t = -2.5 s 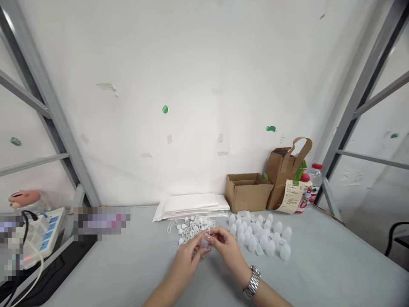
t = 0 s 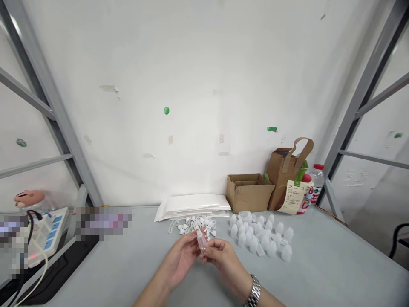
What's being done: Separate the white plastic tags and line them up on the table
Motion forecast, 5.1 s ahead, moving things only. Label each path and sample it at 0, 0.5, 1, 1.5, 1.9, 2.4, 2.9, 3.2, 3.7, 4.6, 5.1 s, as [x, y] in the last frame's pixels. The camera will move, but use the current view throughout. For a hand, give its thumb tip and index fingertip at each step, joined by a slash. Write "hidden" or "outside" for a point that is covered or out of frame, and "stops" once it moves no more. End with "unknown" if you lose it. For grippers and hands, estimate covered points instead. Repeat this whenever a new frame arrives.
small translucent plastic bottle: [202, 241] [200, 242] [198, 246] [201, 237] [202, 240] [199, 246] [213, 226] [212, 230] [206, 234] [203, 243] [202, 243]
small white plastic cap: hidden hidden hidden hidden hidden hidden hidden hidden [186, 226] [194, 231] [195, 233]
left hand: [197, 235]/[203, 230] [196, 236]/[200, 222] [196, 237]/[200, 224] [203, 235]/[204, 228] [197, 232]/[205, 230] [196, 234]/[202, 230] [196, 252]/[190, 247] [197, 249]/[195, 249] [192, 228]/[188, 224] [196, 231]/[199, 227] [195, 232]/[197, 228]
right hand: [203, 249]/[203, 252] [202, 250]/[203, 256] [200, 254]/[198, 258] [204, 246]/[201, 246] [207, 244]/[202, 250] [204, 250]/[199, 257] [216, 229]/[213, 233] [210, 234]/[213, 232] [204, 243]/[210, 241] [203, 250]/[207, 249] [207, 238]/[203, 252]

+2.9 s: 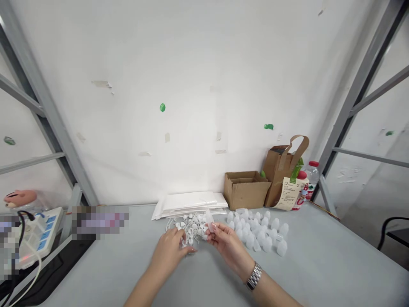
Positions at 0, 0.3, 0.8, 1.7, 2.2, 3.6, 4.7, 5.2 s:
small translucent plastic bottle: [210, 223] [209, 227] [204, 231] [200, 240] [200, 240] [201, 233] [204, 235] [203, 239]
small white plastic cap: hidden hidden [183, 223] [192, 228] [193, 230] [195, 230] [195, 232] [194, 236]
left hand: [194, 249]/[188, 244] [195, 246]/[193, 246] [190, 225]/[186, 221] [194, 228]/[197, 225] [193, 230]/[195, 226] [196, 234]/[196, 239] [198, 236]/[197, 244] [197, 232]/[197, 236]
right hand: [214, 226]/[210, 230] [208, 231]/[210, 229] [201, 239]/[208, 237] [200, 246]/[204, 246] [204, 235]/[201, 249] [204, 232]/[205, 243] [207, 236]/[205, 236] [203, 243]/[203, 239]

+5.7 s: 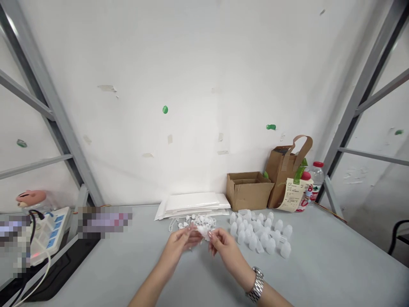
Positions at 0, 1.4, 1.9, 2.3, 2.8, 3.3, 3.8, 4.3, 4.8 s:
small translucent plastic bottle: [204, 233] [207, 237] [206, 239] [207, 234] [187, 228] [155, 225] [147, 224] stops
small translucent plastic bottle: [234, 229] [234, 229] [234, 229] [234, 229] [233, 230] [233, 231] [228, 234] [218, 243] [216, 243]
small white plastic cap: [199, 229] [198, 233] [198, 236] [200, 230] [183, 223] [156, 222] [148, 221] stops
left hand: [195, 227]/[201, 230] [191, 226]/[195, 225] [195, 229]/[198, 231] [186, 218]/[198, 221] [185, 224]/[185, 221] [158, 223]/[158, 222] [150, 221]/[149, 219] [154, 215]/[145, 208] [171, 227]/[174, 228]
right hand: [209, 231]/[210, 242] [208, 241]/[208, 239] [209, 241]/[208, 241] [209, 235]/[208, 240] [213, 230]/[212, 221] [233, 224]/[236, 229] [229, 227]/[230, 231] [217, 245]/[217, 244] [217, 247]/[213, 242]

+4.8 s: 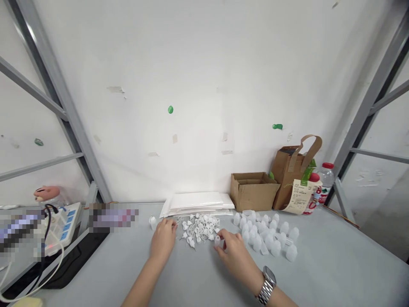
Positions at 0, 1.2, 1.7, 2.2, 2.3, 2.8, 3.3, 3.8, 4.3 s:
small translucent plastic bottle: [219, 242] [209, 244] [208, 247] [208, 248] [207, 248] [207, 250] [208, 250] [210, 245] [209, 240]
white plastic loop tag: [176, 222] [185, 223] [187, 224] [183, 223] [185, 225] [188, 223] [186, 224] [191, 225] [196, 229]
left hand: [176, 225]/[178, 226] [186, 223]/[187, 225] [187, 225]/[186, 222] [187, 225]/[184, 224] [189, 226]/[185, 226] [186, 226]/[187, 220] [189, 224]/[188, 219] [193, 227]/[193, 220] [199, 228]/[200, 225]
right hand: [220, 246]/[217, 242] [210, 249]/[207, 240] [210, 252]/[206, 243] [210, 255]/[206, 244] [210, 256]/[206, 245] [210, 257]/[205, 248] [210, 257]/[205, 248] [210, 249]/[210, 247] [208, 247]/[208, 247]

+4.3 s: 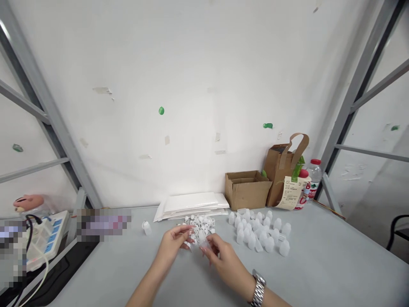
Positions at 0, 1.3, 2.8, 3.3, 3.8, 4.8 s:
white plastic loop tag: [191, 231] [202, 236] [199, 236] [200, 232] [202, 235] [200, 236]
left hand: [194, 230]/[195, 227] [204, 236]/[209, 233] [198, 236]/[205, 237] [202, 235]/[205, 230] [203, 235]/[210, 227] [196, 237]/[205, 228]

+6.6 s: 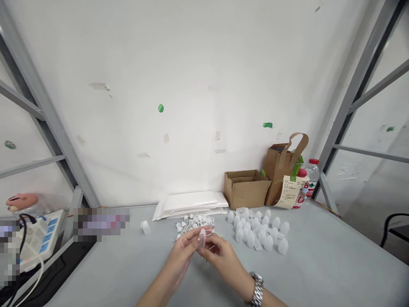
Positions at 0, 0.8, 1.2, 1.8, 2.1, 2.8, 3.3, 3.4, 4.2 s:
small translucent plastic bottle: [202, 240] [206, 242] [206, 243] [204, 242] [203, 241] [208, 235] [208, 236] [208, 237] [201, 243]
white plastic loop tag: [202, 233] [201, 246] [199, 245] [209, 235] [206, 231] hidden hidden hidden hidden
small white plastic cap: hidden hidden hidden hidden hidden [183, 239] [184, 236] [183, 231] [189, 232]
left hand: [204, 235]/[209, 226] [204, 235]/[211, 228] [203, 237]/[211, 230] [200, 238]/[211, 230] [199, 234]/[210, 231] [183, 241]/[185, 241] [185, 236]/[186, 230] [186, 232]/[187, 227] [190, 229]/[192, 226]
right hand: [200, 248]/[199, 245] [209, 247]/[205, 246] [208, 248]/[207, 250] [200, 251]/[208, 252] [197, 252]/[206, 252] [204, 242]/[212, 241] [205, 243]/[210, 248] [204, 241]/[208, 248] [198, 247]/[200, 255]

